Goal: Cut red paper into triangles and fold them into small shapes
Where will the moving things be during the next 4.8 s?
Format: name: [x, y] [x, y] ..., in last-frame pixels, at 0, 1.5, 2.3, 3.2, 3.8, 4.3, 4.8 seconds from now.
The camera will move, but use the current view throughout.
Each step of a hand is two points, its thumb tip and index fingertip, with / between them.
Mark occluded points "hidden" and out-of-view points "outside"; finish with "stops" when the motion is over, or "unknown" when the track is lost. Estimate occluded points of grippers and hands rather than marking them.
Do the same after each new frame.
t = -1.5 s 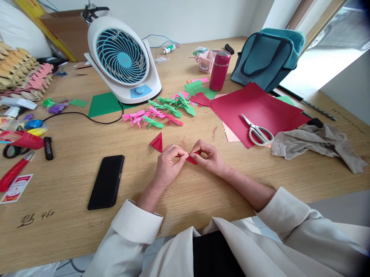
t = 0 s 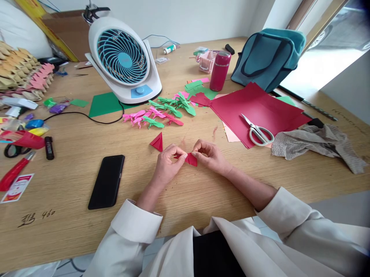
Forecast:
folded red paper triangle: [191, 159] [186, 148] [185, 148] [189, 144] stops
left hand: [185, 154]/[184, 159] [190, 154]/[187, 153] [188, 154]/[187, 155] [184, 149]/[180, 154] [184, 149]/[180, 153] [185, 149]/[180, 150] [187, 151]/[183, 151]

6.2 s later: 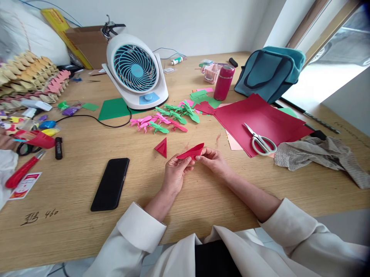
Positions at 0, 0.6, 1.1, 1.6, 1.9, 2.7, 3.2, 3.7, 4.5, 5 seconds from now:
left hand: [193, 158]/[188, 157] [193, 158]/[187, 158] [193, 158]/[187, 157] [193, 158]/[190, 156] [193, 157]/[188, 156] [192, 157]/[186, 156] [194, 158]/[187, 157] [193, 157]/[186, 156] [191, 157]/[187, 155] [185, 161]/[197, 154]
right hand: [196, 157]/[199, 158] [197, 157]/[199, 159] [197, 156]/[200, 158] [196, 156]/[199, 158] [197, 156]/[199, 158] [201, 153]/[201, 150] [200, 152]/[201, 157] [211, 143]/[210, 144] [204, 150]/[203, 150] [210, 143]/[201, 153]

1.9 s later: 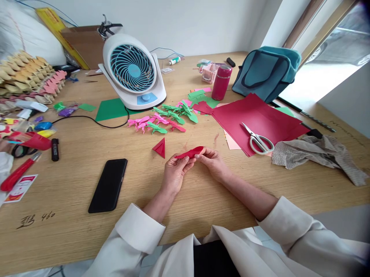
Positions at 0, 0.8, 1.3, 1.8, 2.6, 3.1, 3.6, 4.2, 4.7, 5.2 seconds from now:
folded red paper triangle: [191, 152] [190, 154] [192, 154] [192, 154] [191, 153] [194, 152] [195, 161] [192, 153] [193, 157] [191, 158]
left hand: [191, 157]/[186, 156] [190, 157]/[185, 156] [192, 158]/[185, 157] [191, 157]/[185, 156] [190, 157]/[185, 156] [183, 161]/[196, 154] [189, 158]/[189, 158] [189, 156]/[185, 164] [187, 156]/[183, 163] [177, 150]/[174, 154]
right hand: [195, 156]/[197, 158] [199, 153]/[199, 150] [198, 152]/[199, 156] [209, 143]/[208, 144] [202, 150]/[201, 150] [208, 143]/[199, 153] [191, 162]/[193, 164] [193, 160]/[195, 158] [190, 164]/[193, 164] [190, 165]/[193, 163]

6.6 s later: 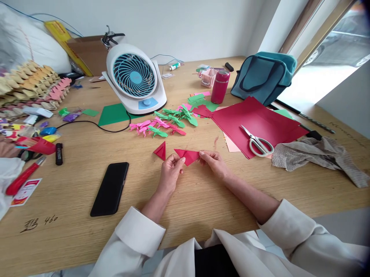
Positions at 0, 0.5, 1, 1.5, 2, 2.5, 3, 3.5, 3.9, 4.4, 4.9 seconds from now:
folded red paper triangle: [188, 156] [182, 160] [179, 166] [179, 162] [183, 153] [183, 154] [185, 156] [185, 156] [186, 156] stops
white-handled scissors: [254, 140] [254, 140] [254, 140] [254, 140] [254, 140] [254, 140] [252, 139] [253, 140] [248, 133] [210, 152] [206, 154]
left hand: [186, 158]/[180, 164] [178, 154]/[176, 160] [175, 153]/[173, 159] [172, 152]/[172, 158] [181, 155]/[177, 158] [180, 155]/[176, 160] [181, 156]/[177, 161] [181, 157]/[178, 160] [181, 157]/[178, 160] [182, 156]/[179, 160] [183, 158]/[181, 163]
right hand: [199, 152]/[200, 165] [191, 165]/[197, 173] [188, 172]/[193, 179] [189, 169]/[194, 177] [192, 160]/[194, 170] [200, 150]/[198, 159] [247, 140]/[247, 135] [253, 143]/[260, 142] [246, 138]/[249, 137] [203, 163]/[209, 155] [198, 163]/[208, 157]

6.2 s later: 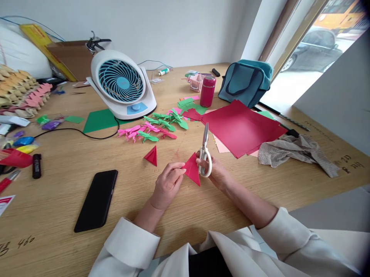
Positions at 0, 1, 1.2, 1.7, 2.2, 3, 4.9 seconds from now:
folded red paper triangle: [193, 168] [179, 178] [178, 178] [178, 179] [179, 179] [178, 178] [174, 160]
white-handled scissors: [204, 152] [189, 166] [188, 170] [188, 171] [189, 171] [194, 161] [229, 163]
left hand: [180, 173]/[188, 172] [176, 163]/[173, 165] [173, 163]/[170, 166] [173, 163]/[171, 166] [174, 163]/[171, 168] [174, 163]/[171, 166] [177, 162]/[174, 162]
right hand: [195, 160]/[197, 157] [190, 176]/[196, 173] [191, 177]/[197, 176] [191, 178]/[199, 177] [192, 177]/[201, 177] [191, 171]/[194, 168] [232, 175]/[208, 186]

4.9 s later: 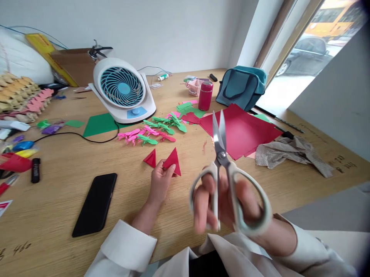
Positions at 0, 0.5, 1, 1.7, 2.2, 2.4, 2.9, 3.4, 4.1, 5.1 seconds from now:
folded red paper triangle: [172, 162] [171, 162] [173, 163] [177, 168] [174, 171] [172, 171] [166, 172] stops
white-handled scissors: [223, 162] hidden hidden [189, 160] [187, 160] [186, 165] [182, 177] stops
left hand: [176, 164]/[172, 164] [172, 162]/[168, 164] [171, 163]/[168, 168] [175, 165]/[174, 170] [170, 163]/[168, 168] [167, 161]/[165, 167] [161, 162]/[159, 170] stops

